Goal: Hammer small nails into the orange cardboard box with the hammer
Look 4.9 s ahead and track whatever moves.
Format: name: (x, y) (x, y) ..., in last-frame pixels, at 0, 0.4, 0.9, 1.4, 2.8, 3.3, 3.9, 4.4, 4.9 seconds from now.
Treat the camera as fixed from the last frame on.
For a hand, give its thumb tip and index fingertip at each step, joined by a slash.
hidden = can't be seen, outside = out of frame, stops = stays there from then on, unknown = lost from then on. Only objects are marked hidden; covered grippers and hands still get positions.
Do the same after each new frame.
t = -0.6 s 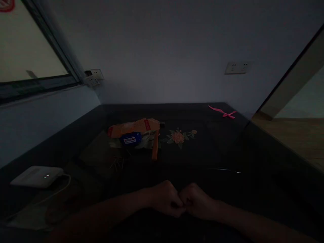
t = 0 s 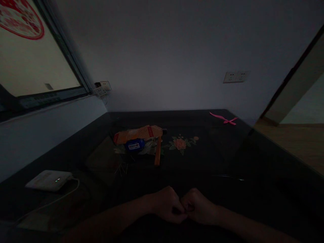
orange cardboard box: (138, 137) (138, 137) (140, 134) (142, 134) (188, 155) (191, 156) (187, 156) stops
wooden-handled hammer: (158, 146) (158, 146) (159, 145) (163, 146) (218, 158) (222, 160) (221, 164) (224, 174) (224, 174)
left hand: (183, 217)/(175, 219) (165, 170)/(170, 164) (139, 144)/(140, 127) (138, 143)/(138, 127) (178, 167)/(181, 141) (174, 165)/(176, 136) (136, 150)/(140, 146) (133, 168)/(139, 158) (145, 198)/(161, 185)
right hand: (188, 213)/(193, 213) (177, 177)/(176, 175) (158, 145)/(159, 141) (160, 146)/(161, 142) (213, 163)/(214, 159) (215, 147)/(213, 143) (209, 145)/(207, 142) (212, 144)/(209, 147) (210, 151)/(208, 152)

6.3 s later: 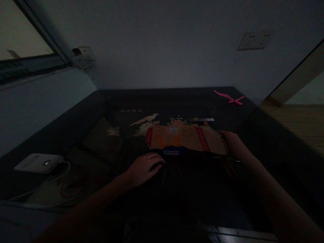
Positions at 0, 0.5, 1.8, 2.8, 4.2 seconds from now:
orange cardboard box: (185, 140) (185, 140) (185, 140) (184, 136) (180, 134)
wooden-handled hammer: (223, 158) (223, 158) (223, 158) (223, 158) (227, 126)
left hand: (161, 167)/(166, 165) (161, 168)/(160, 167) (161, 123)/(160, 122) (161, 126)/(162, 125) (162, 128)/(162, 128)
right hand: (218, 141)/(211, 137) (223, 148)/(217, 146) (212, 152)/(211, 142) (180, 149)/(178, 138) (230, 141)/(229, 137)

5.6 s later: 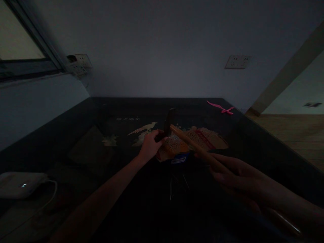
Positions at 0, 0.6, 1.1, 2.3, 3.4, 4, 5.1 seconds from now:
wooden-handled hammer: (198, 150) (203, 141) (200, 150) (201, 151) (204, 150) (200, 155) (216, 146)
right hand: (211, 173)/(200, 159) (214, 169)/(204, 153) (214, 175)/(203, 157) (215, 179)/(202, 159) (215, 180)/(205, 160) (211, 182)/(202, 162) (226, 173)/(207, 154)

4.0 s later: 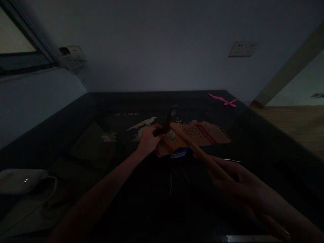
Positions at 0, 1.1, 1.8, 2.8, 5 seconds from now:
wooden-handled hammer: (198, 151) (214, 142) (229, 144) (219, 146) (207, 140)
small nail: hidden hidden hidden (172, 158) (169, 133)
left hand: (164, 134)/(165, 132) (167, 135)/(167, 131) (167, 184)/(165, 185) (166, 161)/(169, 159) (167, 133)/(167, 132)
right hand: (210, 178)/(201, 158) (225, 170)/(207, 150) (232, 173)/(221, 160) (219, 171)/(212, 164) (218, 164)/(208, 147)

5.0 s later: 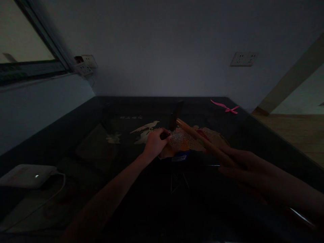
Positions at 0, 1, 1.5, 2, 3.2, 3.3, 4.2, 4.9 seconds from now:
wooden-handled hammer: (207, 144) (206, 146) (206, 146) (203, 149) (221, 148) (224, 148) (220, 150) (216, 149)
left hand: (169, 137)/(169, 135) (170, 137)/(170, 135) (170, 137)/(170, 135) (168, 137)/(170, 134) (172, 136)/(173, 129) (175, 137)/(177, 131) (163, 184)/(163, 185) (172, 130)/(172, 128)
right hand: (216, 166)/(208, 151) (216, 169)/(208, 153) (217, 170)/(208, 154) (215, 172)/(206, 158) (222, 167)/(214, 153) (224, 167)/(215, 153) (222, 169)/(213, 155) (217, 166)/(211, 154)

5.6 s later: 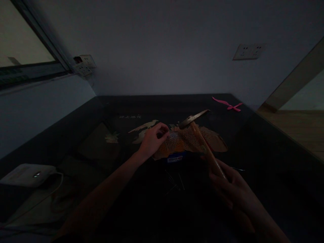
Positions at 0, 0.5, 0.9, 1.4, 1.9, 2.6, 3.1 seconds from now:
wooden-handled hammer: (207, 151) (204, 149) (205, 141) (199, 147) (202, 146) (197, 150) (200, 148)
right hand: (207, 171)/(202, 158) (206, 174)/(201, 157) (217, 174)/(210, 153) (209, 173)/(202, 154) (211, 173)/(203, 154) (208, 177)/(198, 158) (210, 176)/(200, 156)

